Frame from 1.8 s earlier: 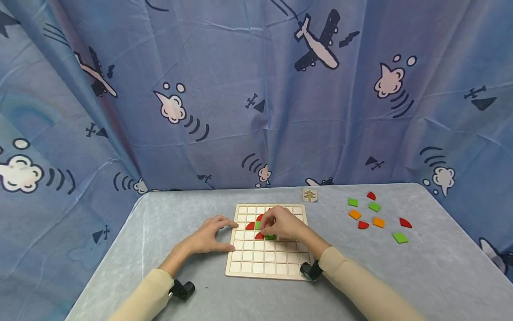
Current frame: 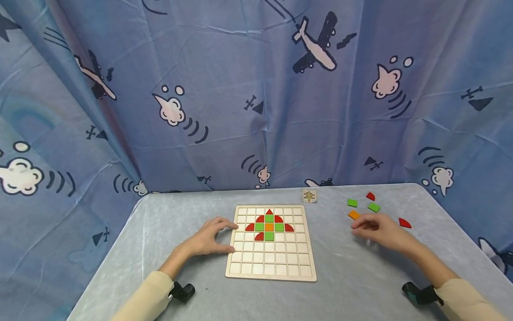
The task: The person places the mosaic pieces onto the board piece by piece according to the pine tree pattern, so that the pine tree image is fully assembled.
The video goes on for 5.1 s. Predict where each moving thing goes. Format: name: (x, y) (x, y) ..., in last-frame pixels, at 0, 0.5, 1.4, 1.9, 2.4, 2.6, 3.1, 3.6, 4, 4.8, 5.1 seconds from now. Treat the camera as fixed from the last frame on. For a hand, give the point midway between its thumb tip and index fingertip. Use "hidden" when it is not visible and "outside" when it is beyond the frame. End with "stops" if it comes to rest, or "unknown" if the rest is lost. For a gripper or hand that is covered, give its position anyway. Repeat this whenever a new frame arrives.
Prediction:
red quarter-circle mosaic piece: (363, 225) (363, 225) (362, 225) (361, 226) (358, 226) (356, 225) (355, 221) (345, 222) (330, 224) (308, 220) (303, 224)
right hand: (360, 229) (371, 227) (367, 228) (366, 228) (366, 228) (365, 229) (364, 225) (353, 224) (340, 227) (314, 224) (310, 227)

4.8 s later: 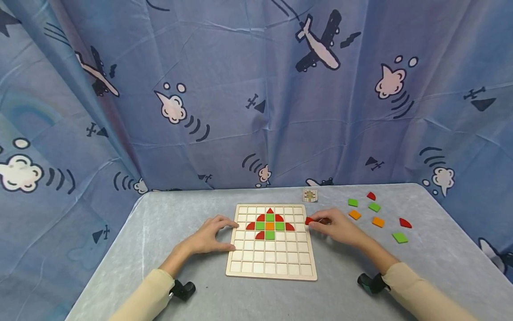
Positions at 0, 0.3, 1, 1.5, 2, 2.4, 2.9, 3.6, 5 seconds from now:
red quarter-circle mosaic piece: (309, 220) (304, 224) (287, 234) (281, 235) stops
right hand: (315, 224) (311, 227) (297, 235) (291, 234) (291, 234) (290, 235) (291, 236) (314, 231) (363, 207)

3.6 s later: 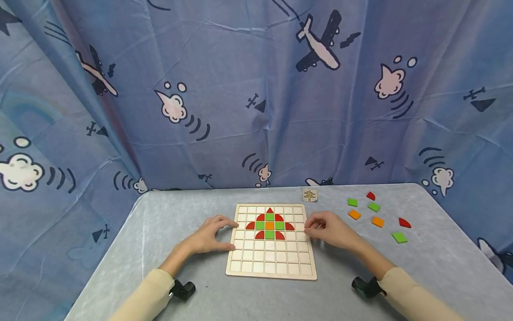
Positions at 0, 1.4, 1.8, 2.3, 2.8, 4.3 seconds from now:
orange square mosaic piece: (354, 214) (354, 214) (352, 213) (353, 212) (354, 211) (333, 223)
right hand: (314, 230) (363, 206) (359, 210) (359, 214) (358, 212) (338, 222)

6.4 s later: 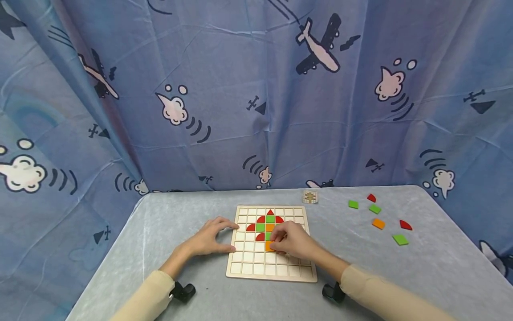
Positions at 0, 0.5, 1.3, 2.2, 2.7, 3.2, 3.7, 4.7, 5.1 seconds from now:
right hand: (279, 244) (279, 245) (311, 242) (358, 229) (380, 220) (394, 223) (405, 233) (404, 240) (403, 241)

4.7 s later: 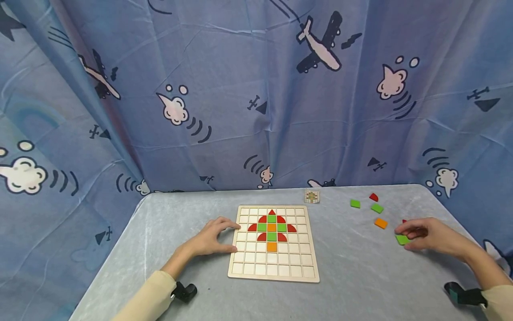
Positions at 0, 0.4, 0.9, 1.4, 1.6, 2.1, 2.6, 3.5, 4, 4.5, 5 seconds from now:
green square mosaic piece: (402, 240) (402, 238) (394, 232) (377, 225) (370, 224) (352, 230) (323, 235) (293, 236) (273, 240) (263, 244) (261, 245)
right hand: (407, 239) (406, 240) (397, 234) (382, 226) (375, 225) (359, 228) (332, 234) (301, 234) (282, 239) (272, 242) (270, 243)

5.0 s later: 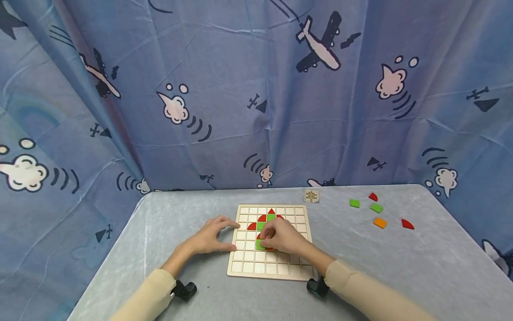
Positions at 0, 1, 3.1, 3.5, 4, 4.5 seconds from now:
right hand: (270, 242) (278, 235) (360, 203) (360, 203) (359, 201) (354, 204)

